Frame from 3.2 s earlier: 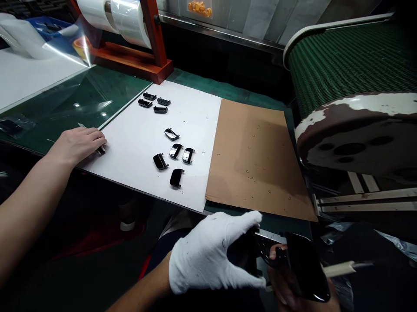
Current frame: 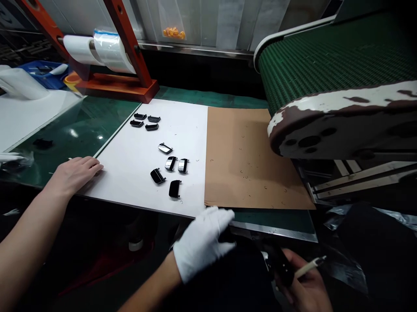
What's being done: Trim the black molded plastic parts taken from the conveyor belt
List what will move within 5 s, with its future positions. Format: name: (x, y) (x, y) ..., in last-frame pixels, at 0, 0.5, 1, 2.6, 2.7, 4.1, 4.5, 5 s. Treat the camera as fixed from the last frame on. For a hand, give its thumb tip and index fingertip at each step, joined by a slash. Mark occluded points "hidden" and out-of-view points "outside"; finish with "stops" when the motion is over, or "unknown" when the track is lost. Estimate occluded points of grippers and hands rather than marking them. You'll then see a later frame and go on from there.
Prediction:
trimming knife with pale handle: (308, 268) (300, 247) (283, 240) (258, 257) (256, 256) (321, 230) (283, 252) (273, 253)
glossy black plastic part: (227, 234) (220, 189) stops
glossy black plastic part: (280, 263) (279, 260) (248, 248) (236, 287) (238, 289) (244, 221) (250, 253) (257, 269)
black plastic sprue: (266, 256) (262, 236) (265, 246) hidden hidden hidden hidden hidden
left hand: (236, 230)/(237, 215) (223, 206)/(224, 180) (262, 279)/(250, 215) (249, 307)/(243, 256) outside/(249, 259) (251, 237)/(245, 195) (281, 296)/(250, 205) (287, 311)/(267, 218)
right hand: (282, 263)/(276, 269) (275, 247)/(265, 253) (261, 239)/(255, 252) (243, 270)/(239, 282) (244, 273)/(236, 283) (321, 237)/(299, 225) (295, 268)/(273, 245) outside/(259, 259)

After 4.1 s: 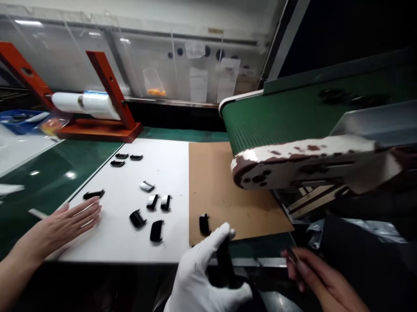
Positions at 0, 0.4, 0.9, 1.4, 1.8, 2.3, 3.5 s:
trimming knife with pale handle: (295, 257) (259, 292) (255, 295) (248, 297) hidden hidden hidden
glossy black plastic part: (225, 263) (217, 309) outside outside outside (224, 310) (219, 305)
left hand: (234, 281)/(223, 233) outside/(226, 244) outside/(241, 256) outside/(238, 253) outside/(236, 255) outside/(235, 255) outside/(229, 248)
right hand: (295, 265)/(278, 255) (268, 308)/(251, 285) outside/(243, 306) outside/(237, 302) outside/(234, 306) outside/(232, 294) outside

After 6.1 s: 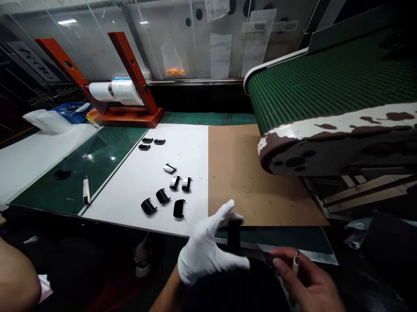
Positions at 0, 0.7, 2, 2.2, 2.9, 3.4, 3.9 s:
trimming knife with pale handle: (296, 263) (301, 266) (292, 265) (291, 278) (281, 282) (270, 269) hidden
glossy black plastic part: (234, 237) (262, 286) (258, 284) (257, 285) (261, 292) (257, 284) (256, 280)
left hand: (250, 265)/(232, 199) outside/(264, 234) outside/(261, 233) outside/(260, 233) outside/(265, 234) outside/(261, 237) (270, 297)/(257, 237)
right hand: (273, 261)/(269, 255) (270, 256)/(272, 263) (296, 277)/(279, 272) outside/(289, 299) outside/(265, 283) outside/(261, 267) outside/(259, 268)

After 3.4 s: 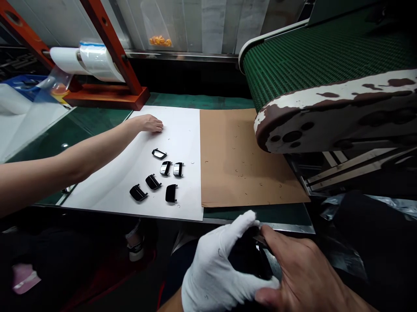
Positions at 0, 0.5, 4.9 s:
trimming knife with pale handle: (262, 240) hidden (286, 245)
glossy black plastic part: (251, 253) (250, 250) (181, 151)
left hand: (274, 277)/(254, 212) (261, 264)/(251, 213) (239, 226)/(241, 193)
right hand: (261, 303)/(252, 239) (257, 291)/(250, 241) (252, 235)/(244, 230)

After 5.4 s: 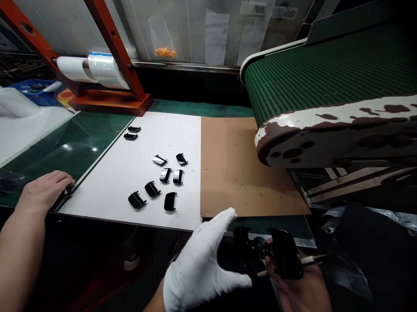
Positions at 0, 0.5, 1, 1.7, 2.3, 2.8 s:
trimming knife with pale handle: (305, 261) (309, 274) (312, 274) (314, 276) stops
pair of black molded parts on a sprue: (262, 249) (264, 257) (265, 258) (267, 264) stops
left hand: (252, 282)/(234, 209) (259, 289)/(244, 215) (261, 298)/(246, 217) (266, 301)/(244, 221) (267, 307)/(245, 224) (268, 307)/(245, 223)
right hand: (268, 260)/(271, 245) (275, 265)/(267, 250) (273, 272)/(274, 253) (280, 277)/(273, 255) (283, 277)/(275, 255) (284, 275)/(273, 257)

